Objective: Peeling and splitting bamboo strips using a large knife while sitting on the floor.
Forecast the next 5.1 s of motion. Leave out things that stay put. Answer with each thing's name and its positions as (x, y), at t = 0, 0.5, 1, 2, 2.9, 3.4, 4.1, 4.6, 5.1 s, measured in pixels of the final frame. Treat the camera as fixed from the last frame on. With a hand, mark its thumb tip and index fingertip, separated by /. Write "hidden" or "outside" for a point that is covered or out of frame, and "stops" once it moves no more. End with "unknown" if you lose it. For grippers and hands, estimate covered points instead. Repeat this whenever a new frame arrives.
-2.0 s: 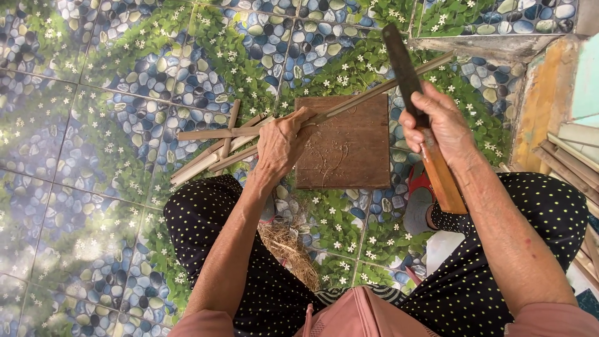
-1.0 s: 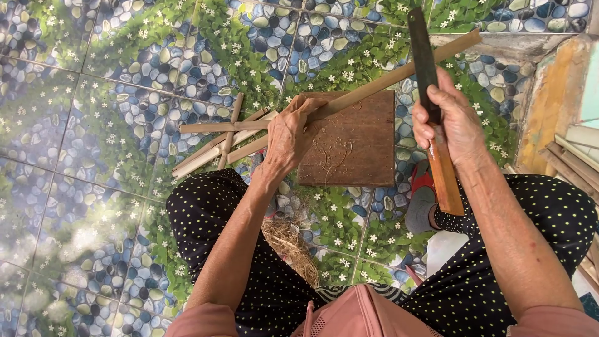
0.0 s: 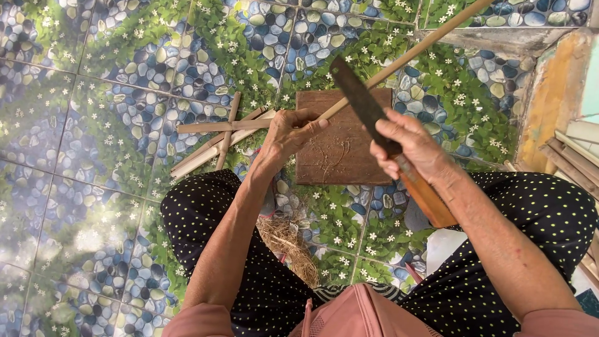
large knife with orange wooden handle: (390, 144) (395, 139) (385, 150) (436, 112) (460, 102) (396, 136) (407, 127) (453, 102) (456, 97)
long green-tan bamboo strip: (384, 74) (395, 75) (399, 72) (384, 79) (361, 70) (376, 72) (376, 85) (382, 90) (380, 67)
left hand: (329, 121)/(327, 120) (330, 124)/(330, 127) (328, 124)/(330, 127) (310, 128)/(317, 135) (308, 120)/(300, 120) (327, 107)/(323, 102) (322, 112)/(323, 107) (317, 130)/(316, 122) (255, 82)/(279, 68)
right hand: (381, 123)/(367, 128) (386, 120)/(372, 120) (374, 131)/(364, 134) (428, 93)/(416, 62) (456, 78)/(440, 58) (387, 114)/(375, 100) (398, 102)/(392, 96) (451, 76)/(444, 60) (460, 68)/(462, 70)

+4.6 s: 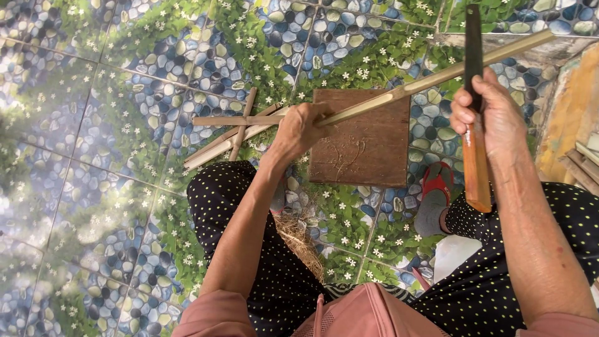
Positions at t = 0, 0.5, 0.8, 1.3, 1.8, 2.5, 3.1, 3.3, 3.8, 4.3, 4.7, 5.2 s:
large knife with orange wooden handle: (475, 108) (478, 102) (411, 137) (389, 157) (391, 152) (387, 152) (378, 131) (367, 139) (365, 147) (378, 142) (383, 143) (382, 137)
long green-tan bamboo strip: (402, 92) (405, 68) (336, 90) (316, 96) (320, 99) (327, 101) (319, 98) (322, 104) (328, 110) (327, 111) (327, 112) (304, 97)
left hand: (334, 128)/(334, 121) (280, 77)/(303, 65) (322, 86)/(331, 74) (308, 88)/(309, 89) (314, 90)/(318, 92) (319, 93)/(323, 88) (320, 97)/(320, 92) (322, 99)/(316, 94) (325, 107)/(320, 104) (323, 108)/(318, 105) (339, 119)/(338, 110) (306, 94)/(312, 92)
right hand: (474, 81)/(467, 65) (484, 74)/(486, 76) (410, 107)/(412, 106) (378, 132)/(373, 130) (380, 128)/(372, 125) (370, 129)/(378, 128) (374, 123)/(369, 122) (368, 149)/(367, 137) (371, 160)/(362, 146) (382, 157)/(379, 151) (377, 145)/(376, 128) (364, 137)/(370, 142)

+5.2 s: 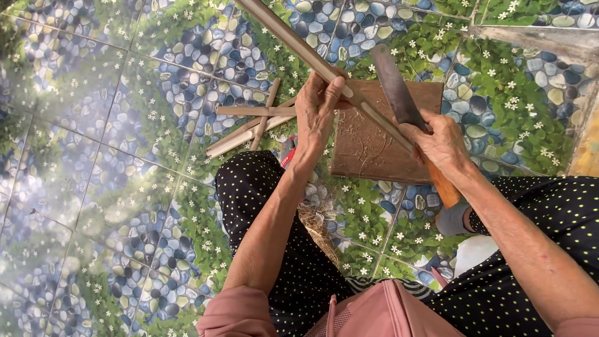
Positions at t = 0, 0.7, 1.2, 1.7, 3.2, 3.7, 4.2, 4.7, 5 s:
large knife with orange wooden handle: (415, 126) (401, 165) (377, 196) (367, 199) (304, 143) (329, 155) (330, 158) (294, 133) (298, 143)
long green-tan bamboo strip: (337, 82) (328, 103) (325, 151) (320, 152) (267, 132) (273, 144) (258, 144) (260, 120) (258, 140)
flat brown bamboo slat: (265, 111) (265, 111) (265, 111) (265, 111) (265, 111) (265, 111) (253, 104) (259, 104) (262, 117)
left hand: (342, 77)/(347, 76) (265, 66)/(239, 64) (349, 94)/(358, 80) (378, 104)/(382, 99) (357, 91)/(359, 83) (376, 93)/(370, 70) (365, 92)/(362, 76) (353, 95)/(355, 86) (356, 93)/(352, 76)
right hand: (395, 126)/(402, 132) (378, 170)/(373, 164) (344, 179)/(347, 175) (337, 173)/(339, 175) (285, 147)/(288, 145) (312, 155)/(312, 154) (305, 155)/(306, 147) (279, 139)/(281, 133) (281, 150)/(281, 139)

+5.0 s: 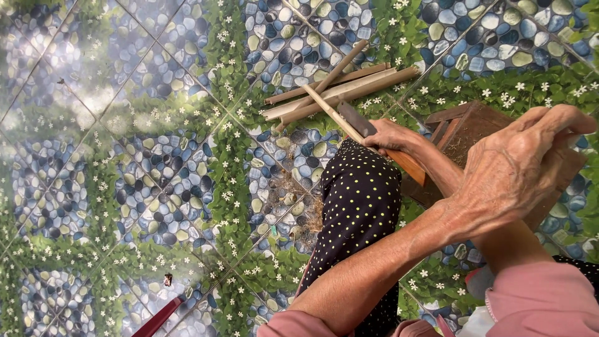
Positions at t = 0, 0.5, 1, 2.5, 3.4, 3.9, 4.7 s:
large knife with orange wooden handle: (382, 143) (586, 196) (598, 209) outside outside outside outside
long green-tan bamboo strip: (341, 120) (533, 127) (596, 91) outside (588, 141) (564, 139) (571, 159)
left hand: (575, 151)/(587, 130) (532, 117)/(535, 101) outside (556, 188)/(557, 180) (559, 161)/(550, 156) (545, 159)/(542, 151) (562, 173)/(569, 154)
right hand: (363, 143)/(364, 130) (554, 202)/(572, 159) (571, 211)/(571, 212) outside (583, 205)/outside (590, 203)/outside outside

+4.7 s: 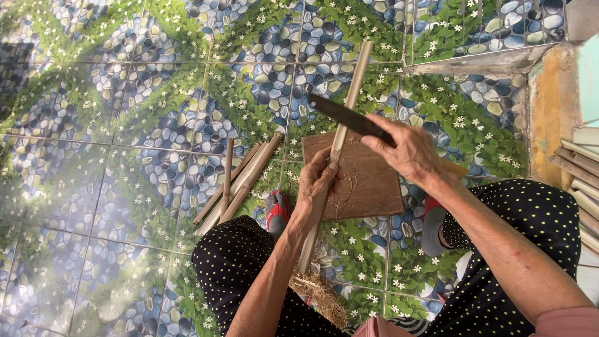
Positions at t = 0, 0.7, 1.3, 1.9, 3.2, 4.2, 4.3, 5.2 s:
large knife with orange wooden handle: (384, 136) (380, 140) (437, 79) (386, 133) (416, 110) (405, 109) (423, 94) (389, 128)
long green-tan bamboo strip: (336, 152) (334, 154) (352, 169) (327, 156) (337, 160) (335, 159) (339, 162) (333, 156)
left hand: (335, 164)/(337, 149) (333, 162)/(335, 147) (346, 184)/(352, 171) (327, 163)/(331, 152) (332, 175)/(336, 161) (332, 172)/(336, 157) (336, 177)/(340, 160) (335, 164)/(334, 146)
right hand: (369, 142)/(370, 120) (360, 143)/(362, 117) (426, 88)/(436, 73) (371, 139)/(372, 116) (394, 114)/(405, 90) (390, 116)/(400, 94) (410, 97)/(419, 81) (373, 133)/(377, 105)

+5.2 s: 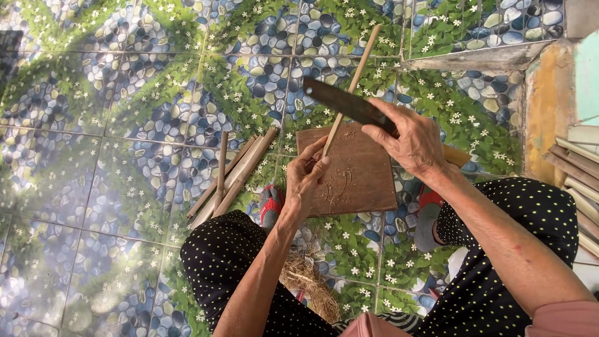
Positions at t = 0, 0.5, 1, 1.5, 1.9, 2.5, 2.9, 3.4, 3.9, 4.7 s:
large knife with orange wooden handle: (384, 122) (454, 90) (416, 94) (398, 102) (385, 118) (371, 161) (376, 165) (355, 172) (369, 172) (383, 165)
long green-tan bamboo strip: (327, 150) (334, 153) (259, 132) (295, 152) (309, 155) (300, 149) (297, 152) (295, 151) (295, 153) (302, 152)
left hand: (329, 158)/(327, 140) (334, 169)/(331, 151) (288, 137)/(289, 132) (313, 148)/(313, 147) (318, 148)/(317, 144) (272, 149)/(273, 145) (253, 155)/(255, 153) (254, 153)/(256, 152) (259, 157)/(260, 154) (270, 159)/(272, 155)
right hand: (367, 127)/(372, 98) (452, 67)/(446, 54) (409, 92)/(405, 77) (393, 106)/(391, 90) (377, 117)/(379, 112) (363, 145)/(367, 148) (368, 146)/(372, 153) (342, 155)/(348, 162) (358, 158)/(361, 165) (374, 149)/(373, 158)

